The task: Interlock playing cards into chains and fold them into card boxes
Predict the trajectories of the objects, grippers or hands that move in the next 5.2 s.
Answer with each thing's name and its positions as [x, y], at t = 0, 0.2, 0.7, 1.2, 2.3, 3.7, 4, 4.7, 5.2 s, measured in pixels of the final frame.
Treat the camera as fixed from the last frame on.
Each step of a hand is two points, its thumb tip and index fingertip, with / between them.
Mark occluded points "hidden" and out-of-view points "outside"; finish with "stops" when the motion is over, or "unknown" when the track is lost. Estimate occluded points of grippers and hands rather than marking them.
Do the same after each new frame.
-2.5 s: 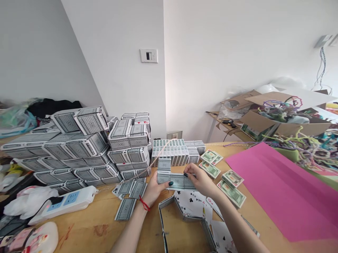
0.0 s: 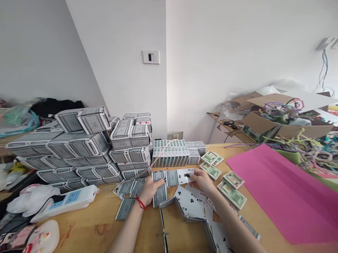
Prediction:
right hand: [187, 175]/[188, 177] [184, 176]/[186, 178] [182, 176]/[183, 178] [181, 175]/[183, 180] [180, 176]/[180, 181] [178, 179]/[181, 183] stops

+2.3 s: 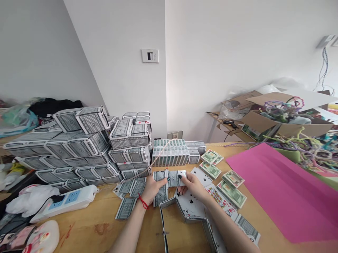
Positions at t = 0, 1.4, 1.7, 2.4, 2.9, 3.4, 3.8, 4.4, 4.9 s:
right hand: [180, 175]/[180, 180] [178, 178]/[181, 182] [178, 178]/[181, 182] [178, 178]/[181, 183] [178, 178]/[181, 182] [178, 177]/[179, 182] [179, 175]/[175, 178] [180, 177]/[177, 182] [180, 184]/[180, 186]

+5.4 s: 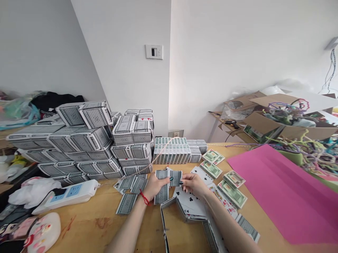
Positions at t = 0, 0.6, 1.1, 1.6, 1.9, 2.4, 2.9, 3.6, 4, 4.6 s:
interlocked playing card chain: [167, 181] [168, 181] [167, 180] [168, 181] [168, 181] [168, 179] [167, 176] [171, 173] [170, 169] [167, 169]
two of clubs playing card: [190, 200] [190, 200] [190, 200] [190, 200] [190, 200] [190, 200] [187, 200] [196, 166] [181, 188] [189, 167]
left hand: [171, 177]/[171, 171] [172, 178]/[173, 175] [170, 177]/[171, 173] [173, 180]/[174, 174] [173, 177]/[173, 171] [170, 174]/[170, 169] [162, 170]/[162, 163] [165, 172]/[162, 168] [164, 173]/[164, 164] [168, 175]/[169, 170]
right hand: [180, 182]/[181, 183] [181, 173]/[184, 179] [178, 177]/[179, 181] [182, 170]/[183, 179] [180, 173]/[180, 177] [181, 173]/[181, 178] [190, 202]/[186, 188] [199, 167]/[201, 167] [186, 184]/[190, 187] [195, 166]/[195, 168]

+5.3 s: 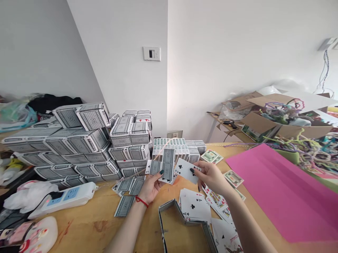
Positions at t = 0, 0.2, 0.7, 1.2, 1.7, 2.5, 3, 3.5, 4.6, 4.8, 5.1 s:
interlocked playing card chain: [164, 167] [163, 167] [163, 167] [164, 168] [165, 168] [166, 169] [167, 170] [169, 171] [170, 171] [170, 171] [167, 169]
two of clubs playing card: [187, 171] [187, 171] [184, 173] [185, 178] [186, 178] [187, 180] [185, 179] [183, 179] [186, 179] [186, 179] [184, 173]
right hand: [193, 170]/[190, 171] [193, 170]/[190, 171] [190, 174]/[189, 178] [191, 177]/[188, 182] [189, 176]/[192, 183] [191, 177]/[191, 182] [189, 175]/[188, 181] [187, 176]/[185, 181] [187, 174]/[187, 179] stops

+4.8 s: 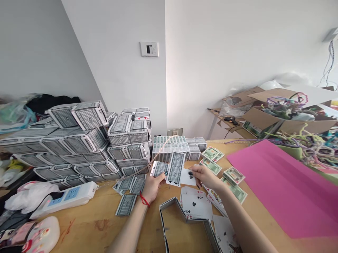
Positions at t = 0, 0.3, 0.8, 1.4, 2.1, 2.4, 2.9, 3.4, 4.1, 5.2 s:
left hand: [166, 174]/[163, 167] [164, 172]/[164, 169] [165, 172]/[163, 169] [168, 173]/[166, 168] [161, 169]/[165, 165] [157, 167]/[161, 165] [160, 168]/[163, 167] [161, 168]/[165, 168] [163, 169]/[164, 168] [171, 173]/[172, 179]
right hand: [189, 172]/[189, 177] [187, 172]/[188, 175] [188, 172]/[189, 177] [182, 175]/[185, 179] [181, 175]/[183, 178] [180, 177]/[181, 180] [179, 177]/[182, 179] [178, 175]/[183, 177] [178, 174]/[180, 176] [178, 174]/[179, 177]

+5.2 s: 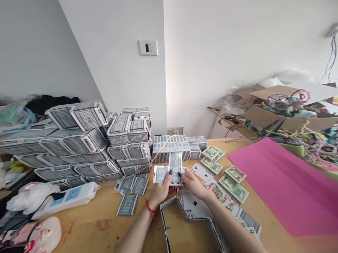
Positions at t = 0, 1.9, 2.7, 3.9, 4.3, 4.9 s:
right hand: [179, 173]/[180, 177] [185, 176]/[179, 176] [178, 176]/[183, 180] [180, 171]/[181, 179] [176, 178]/[180, 185] [187, 193]/[188, 184]

